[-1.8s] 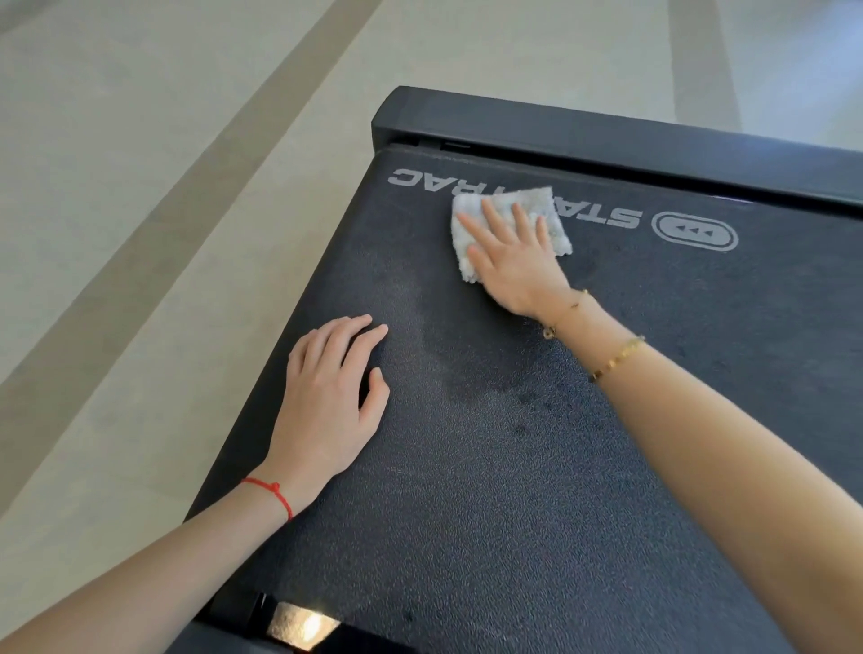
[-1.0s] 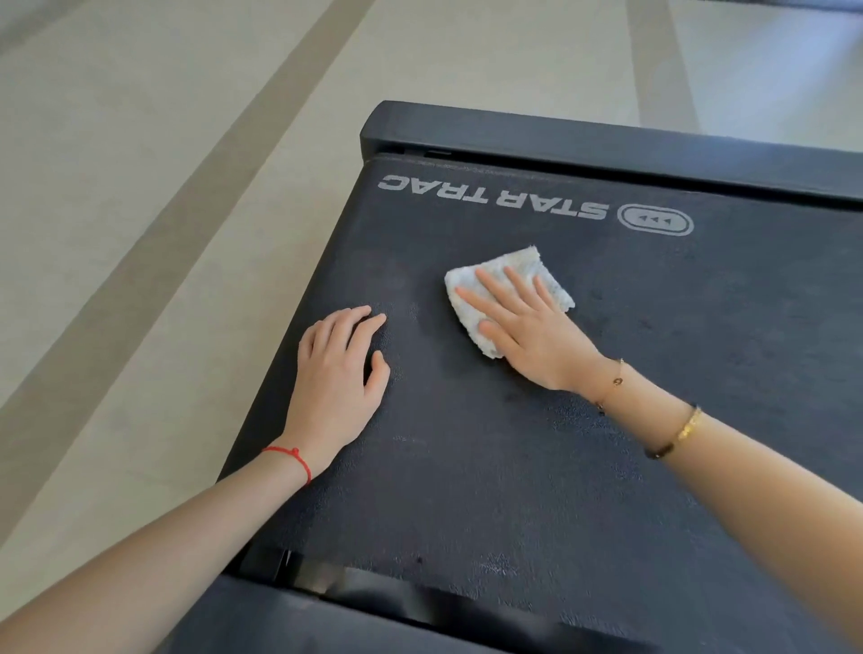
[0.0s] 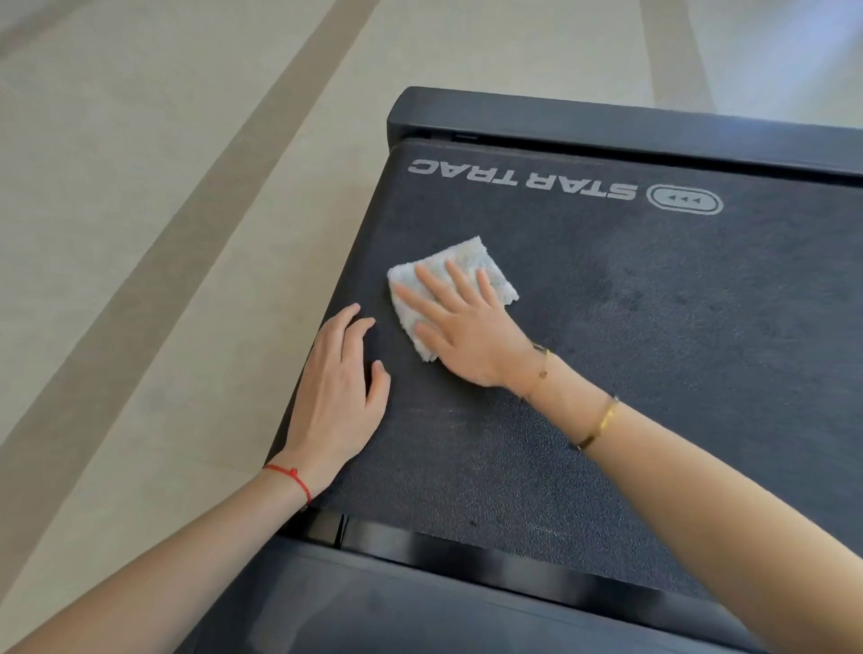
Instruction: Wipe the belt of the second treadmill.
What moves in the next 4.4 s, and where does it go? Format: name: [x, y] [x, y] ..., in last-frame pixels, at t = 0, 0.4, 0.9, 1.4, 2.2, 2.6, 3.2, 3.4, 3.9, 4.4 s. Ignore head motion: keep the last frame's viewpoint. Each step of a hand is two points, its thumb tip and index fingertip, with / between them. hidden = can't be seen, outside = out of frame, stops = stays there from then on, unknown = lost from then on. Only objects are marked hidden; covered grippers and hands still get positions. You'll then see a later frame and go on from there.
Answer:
white cleaning cloth: [450, 295] [472, 251] [514, 291] [536, 389] [582, 393] [649, 308] [628, 260] [568, 300] [556, 247] [598, 192]
left hand: [374, 362]/[367, 324] [373, 365]/[371, 335] [372, 365]/[370, 332] [366, 366]/[368, 332] [446, 342]/[450, 305] [473, 340]/[475, 304] stops
right hand: [422, 319]/[406, 279] [441, 263]/[432, 227] [482, 305]/[473, 265] [512, 414]/[495, 364] [544, 409]/[530, 358] [611, 312]/[609, 274] [591, 265]/[591, 231] [543, 322]/[524, 284] [529, 261]/[517, 227] [563, 200]/[564, 172]

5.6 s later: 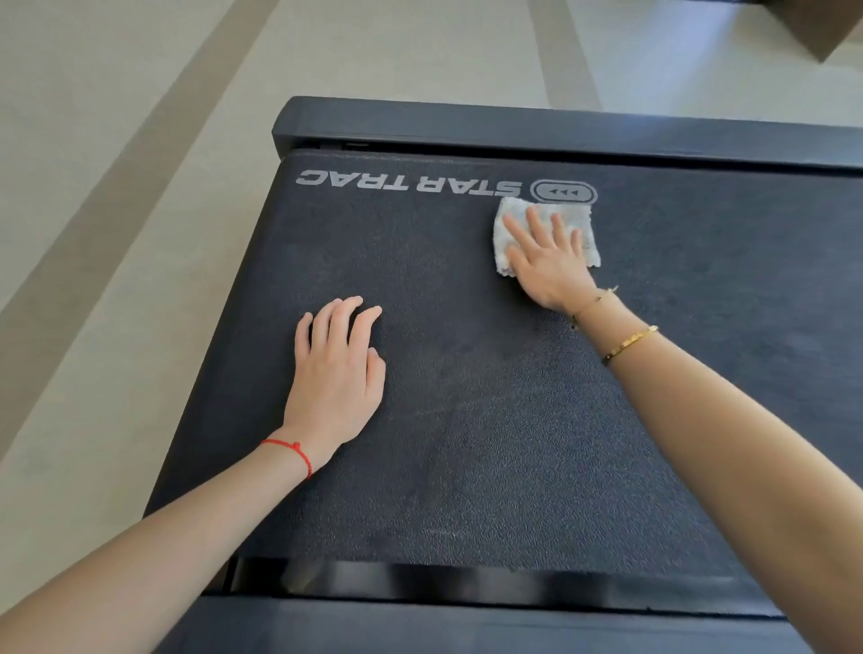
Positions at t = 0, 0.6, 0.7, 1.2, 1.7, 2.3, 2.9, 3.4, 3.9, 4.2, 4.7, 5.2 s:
white cleaning cloth: [545, 237] [535, 301] [501, 344] [546, 369] [567, 438] [612, 325] [565, 267] [609, 259] [627, 258] [551, 240] [543, 191] [628, 195]
left hand: [366, 351]/[368, 316] [368, 349]/[369, 314] [367, 349]/[368, 315] [368, 350]/[369, 313] [367, 353]/[369, 312] [452, 331]/[447, 291] [457, 330]/[449, 292] [465, 336]/[453, 296] [475, 343]/[459, 305] stops
right hand: [514, 245]/[510, 216] [503, 313]/[494, 275] [473, 367]/[456, 324] [515, 384]/[503, 337] [532, 452]/[523, 398] [580, 337]/[569, 297] [539, 285]/[522, 251] [582, 275]/[567, 243] [602, 276]/[585, 243] [524, 257]/[507, 226] [512, 201]/[505, 175] [597, 204]/[590, 178]

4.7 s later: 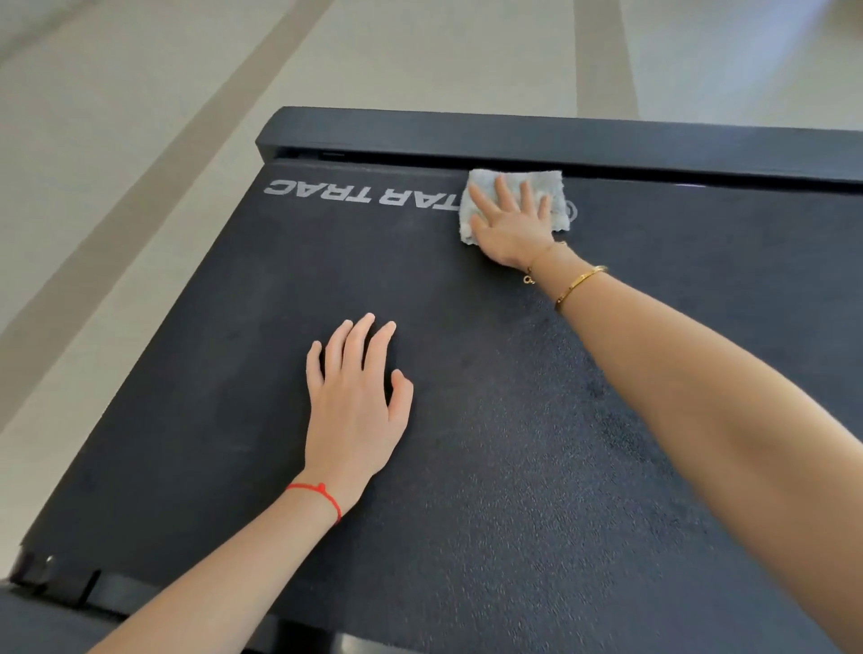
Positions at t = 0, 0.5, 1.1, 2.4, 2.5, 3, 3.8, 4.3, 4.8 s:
white cleaning cloth: [514, 206] [612, 214] [617, 323] [578, 514] [554, 563] [578, 508] [703, 377] [665, 315] [595, 290]
left hand: [390, 373]/[383, 329] [390, 373]/[383, 330] [392, 372]/[383, 332] [393, 374]/[384, 330] [392, 374]/[382, 331] [413, 376]/[406, 336] [506, 386]/[500, 340] stops
right hand: [476, 217]/[475, 188] [573, 223]/[573, 193] [579, 338]/[571, 294] [538, 550]/[516, 479] [522, 614]/[489, 536] [541, 546]/[517, 476] [663, 391]/[651, 342] [635, 330]/[620, 289] [575, 310]/[553, 273]

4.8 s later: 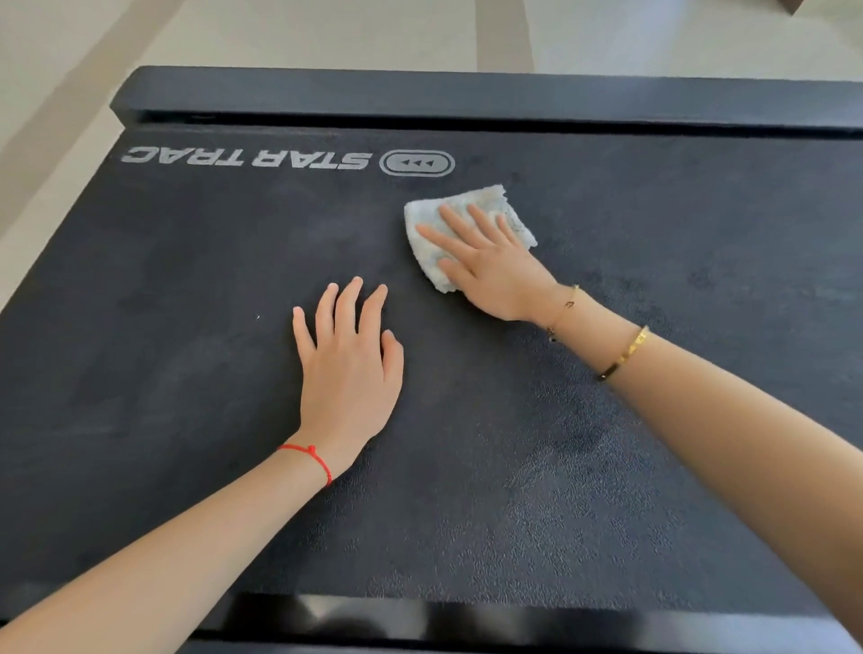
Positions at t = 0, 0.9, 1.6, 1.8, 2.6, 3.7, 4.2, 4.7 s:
white cleaning cloth: [468, 235] [557, 155] [567, 228] [507, 331] [552, 452] [627, 300] [631, 292] [556, 232]
left hand: [381, 332]/[375, 290] [383, 334]/[374, 293] [383, 334]/[376, 295] [381, 337]/[376, 295] [385, 340]/[382, 289] [484, 314]/[467, 273] stops
right hand: [450, 255]/[429, 221] [523, 167]/[523, 141] [534, 245]/[527, 207] [480, 357]/[463, 306] [523, 476]/[506, 413] [607, 322]/[581, 281] [607, 319]/[580, 278] [531, 255]/[511, 220]

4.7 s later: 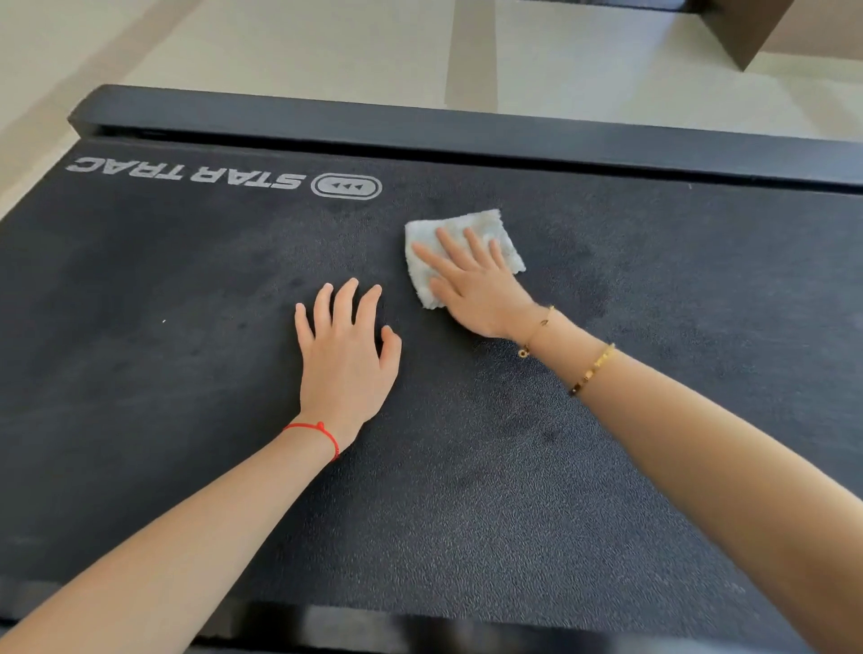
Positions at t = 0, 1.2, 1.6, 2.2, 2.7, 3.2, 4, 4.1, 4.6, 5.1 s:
white cleaning cloth: [461, 255] [430, 226] [542, 233] [496, 388] [542, 403] [604, 393] [509, 508] [532, 516] [547, 524] [614, 381]
left hand: [381, 329]/[370, 289] [381, 329]/[369, 291] [381, 330]/[369, 292] [380, 330]/[371, 292] [379, 330]/[370, 291] [379, 330]/[368, 291] [378, 333]/[369, 294] [381, 336]/[381, 299] [438, 360]/[442, 322] [462, 344]/[456, 307]
right hand: [436, 275]/[422, 242] [411, 247]/[395, 217] [514, 249]/[505, 216] [470, 420]/[450, 367] [510, 425]/[496, 371] [569, 408]/[560, 356] [480, 551]/[453, 485] [508, 555]/[480, 491] [518, 559]/[493, 493] [588, 406]/[564, 359]

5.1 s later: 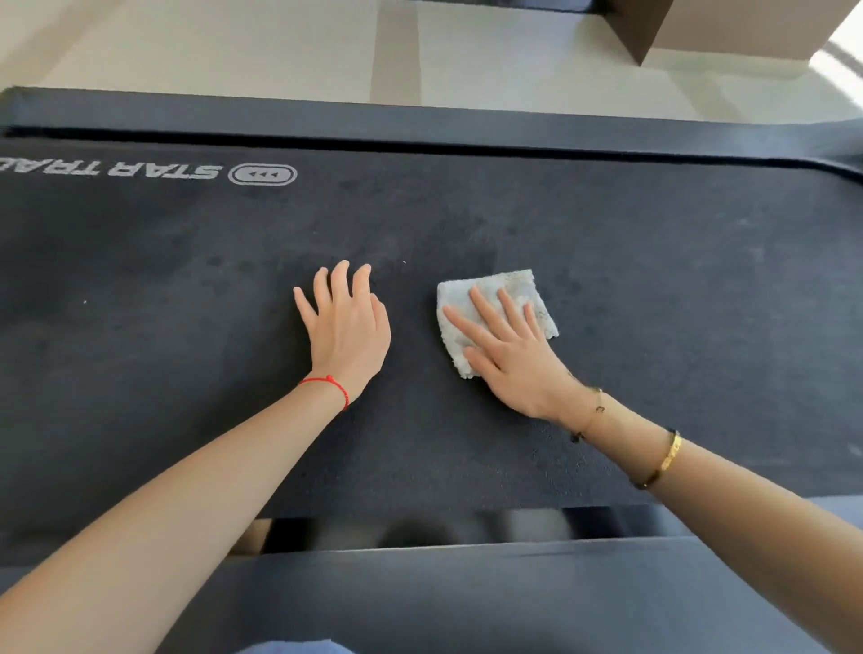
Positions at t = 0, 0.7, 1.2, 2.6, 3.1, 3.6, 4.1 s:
white cleaning cloth: [494, 320] [502, 262] [454, 250] [509, 175] [527, 218] [526, 269] [512, 326]
right hand: [474, 342]/[453, 306] [491, 284]/[467, 255] [443, 270]/[420, 243] [485, 188]/[479, 166] [506, 236]/[493, 208] [508, 289]/[490, 256] [499, 352]/[477, 315]

